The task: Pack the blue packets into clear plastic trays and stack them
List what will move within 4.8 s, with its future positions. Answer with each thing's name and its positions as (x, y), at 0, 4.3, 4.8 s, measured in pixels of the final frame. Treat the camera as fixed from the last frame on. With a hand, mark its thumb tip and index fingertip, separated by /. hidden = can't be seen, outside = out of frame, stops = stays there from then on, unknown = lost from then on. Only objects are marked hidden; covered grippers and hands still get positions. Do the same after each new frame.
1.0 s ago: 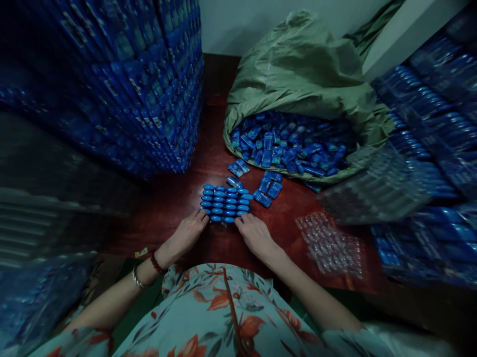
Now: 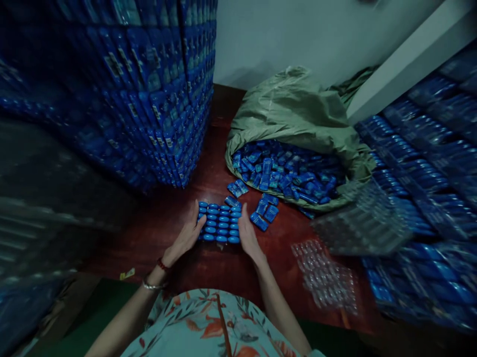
clear tray full of blue packets: (220, 222) hidden outside

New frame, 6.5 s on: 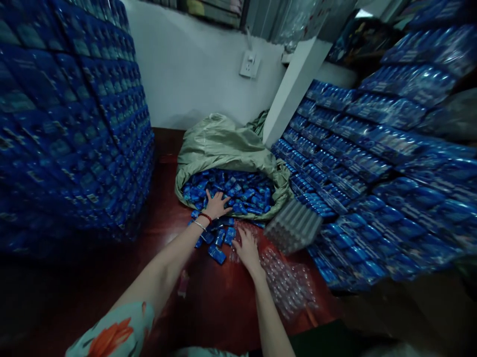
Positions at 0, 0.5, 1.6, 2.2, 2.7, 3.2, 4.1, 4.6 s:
clear plastic tray: (246, 243) (239, 256) (184, 307) (170, 308) stops
blue packet: hidden hidden (163, 269) (158, 266) (159, 261) (155, 262) (175, 285) (168, 284)
blue packet: hidden hidden hidden (168, 265) (186, 277) (184, 284) (181, 282) (179, 283)
left hand: (232, 206)/(230, 197) (209, 238)/(207, 225) (152, 278)/(155, 263) (154, 278)/(162, 249) (155, 271)/(167, 273) (156, 265)/(163, 262) (166, 293)/(179, 285) (170, 274)/(174, 263)
right hand: (235, 239)/(237, 226) (225, 256)/(230, 234) (172, 335)/(163, 328) (184, 264)/(175, 253) (208, 274)/(204, 265) (209, 287)/(191, 279) (201, 287)/(188, 279) (210, 271)/(200, 264)

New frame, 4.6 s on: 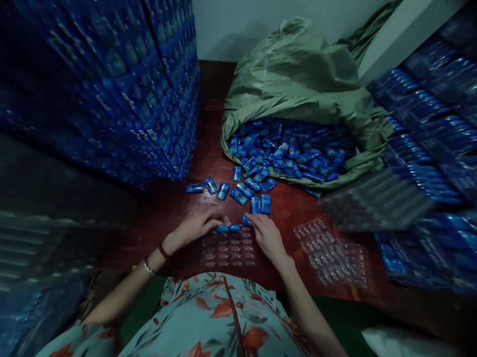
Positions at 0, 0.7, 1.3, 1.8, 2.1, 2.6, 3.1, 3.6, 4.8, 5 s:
blue packet: (195, 187) (196, 219) (214, 235) (213, 237) (218, 235) (215, 227) (218, 223) stops
blue packet: (247, 220) (256, 239) (230, 236) (227, 235) (229, 235) (230, 232) (231, 228) (232, 224) stops
blue packet: (211, 185) (211, 185) (211, 185) (211, 185) (211, 185) (211, 185) (210, 183) (192, 212) (216, 231) (217, 229)
blue packet: (224, 190) (224, 190) (224, 190) (224, 190) (224, 190) (224, 190) (224, 190) (224, 192) (230, 233) (230, 231)
left hand: (215, 215)/(219, 208) (191, 220)/(191, 212) (209, 236)/(209, 230) (210, 240)/(216, 232) (213, 235)/(221, 229) (208, 233)/(216, 229) (215, 185)/(208, 174) (191, 212)/(191, 208) (214, 237)/(223, 230) (212, 235)/(222, 228)
right hand: (252, 223)/(242, 214) (259, 239)/(255, 232) (245, 243)/(231, 234) (238, 240)/(227, 230) (235, 240)/(227, 227) (223, 234)/(213, 227) (223, 220)/(218, 214) (220, 201)/(221, 186) (230, 239)/(224, 236) (229, 238)/(223, 232)

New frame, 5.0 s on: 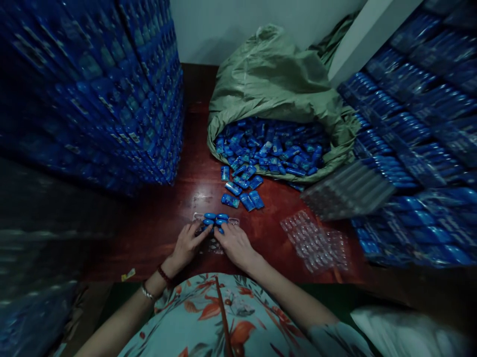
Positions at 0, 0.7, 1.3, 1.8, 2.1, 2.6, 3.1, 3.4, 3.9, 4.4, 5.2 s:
blue packet: (230, 200) (221, 197) (200, 240) (207, 233) (212, 221) stops
blue packet: (256, 199) (258, 204) (217, 240) (214, 234) (217, 229) stops
blue packet: hidden (232, 190) (232, 190) (232, 190) (232, 188) (205, 194) (197, 243) (206, 246) (211, 232) (211, 228) (211, 228)
blue packet: (247, 201) (247, 201) (247, 201) (247, 201) (245, 203) (251, 233) (223, 242) (222, 239) (222, 235) (224, 228) (224, 228)
blue packet: (225, 173) (225, 173) (225, 173) (225, 173) (225, 173) (225, 173) (225, 173) (225, 173) (225, 173) (225, 174) (185, 229)
blue packet: hidden hidden hidden hidden hidden hidden (239, 184) (239, 184) (239, 184) (240, 184) (243, 242)
left hand: (203, 237)/(212, 228) (221, 200)/(220, 196) (195, 244)/(202, 237) (201, 242)/(212, 234) (224, 198)/(232, 195) (204, 197)/(208, 193) (190, 251)/(195, 240) (197, 255)/(206, 244) (208, 242)/(216, 239) (223, 175)/(222, 170) (189, 229)/(186, 223)
right hand: (220, 237)/(214, 232) (256, 207)/(259, 197) (231, 245)/(219, 237) (225, 239)/(218, 231) (244, 202)/(248, 193) (252, 231)/(255, 225) (232, 247)/(221, 244) (231, 242)/(222, 238) (228, 240)/(219, 233) (241, 188)/(241, 179) (246, 243)/(247, 237)

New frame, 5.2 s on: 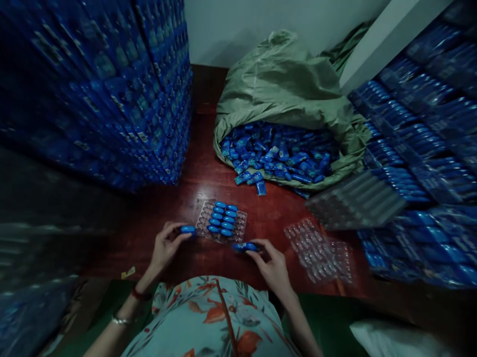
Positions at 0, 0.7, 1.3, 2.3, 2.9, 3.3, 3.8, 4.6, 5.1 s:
blue packet: (187, 230) (214, 239) (209, 246) stops
blue packet: (245, 247) (225, 239) (223, 248) stops
blue packet: hidden hidden (239, 178) (198, 205) (205, 209) stops
blue packet: hidden hidden (255, 179) (240, 207) (238, 211) (240, 217) stops
bunch of blue packets: hidden hidden hidden hidden hidden hidden (254, 134) (243, 179) (235, 187)
left hand: (191, 230)/(189, 224) (209, 246)/(218, 242) (238, 183)/(242, 176) (198, 208)/(200, 203) (198, 213)/(207, 208) (198, 214)/(205, 203) (231, 133)/(229, 129) (230, 172)/(233, 177) (210, 203)/(210, 200)
right hand: (249, 248)/(249, 242) (229, 244)/(220, 239) (259, 181)/(256, 170) (244, 207)/(236, 203) (238, 211)/(232, 207) (280, 135)/(278, 134) (255, 122)/(255, 119) (248, 181)/(243, 167) (239, 206)/(231, 197)

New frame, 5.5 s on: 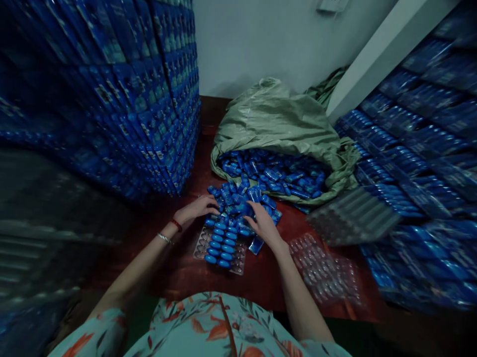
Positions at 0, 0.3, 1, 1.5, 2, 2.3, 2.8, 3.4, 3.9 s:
blue packet: hidden (232, 211) (199, 237) (206, 230) stops
blue packet: (256, 244) (257, 248) (241, 240) stops
blue packet: hidden hidden hidden hidden hidden (209, 213) (185, 246) (200, 241) (200, 242)
blue packet: hidden hidden hidden hidden hidden (240, 220) (244, 249) (237, 247) (238, 247)
left hand: (220, 215)/(220, 213) (221, 218)/(229, 219) (193, 242)/(199, 236) (202, 237)/(212, 233) (200, 218)/(203, 213) (212, 217)/(210, 210) (181, 249)/(179, 244) (191, 246)/(204, 239) (193, 248)/(206, 241)
right hand: (245, 215)/(245, 202) (260, 252)/(255, 241) (252, 246)/(242, 240) (243, 243)/(238, 244) (250, 227)/(242, 222) (247, 225)/(237, 218) (252, 255)/(248, 249) (242, 253)/(233, 251) (247, 229)/(242, 228)

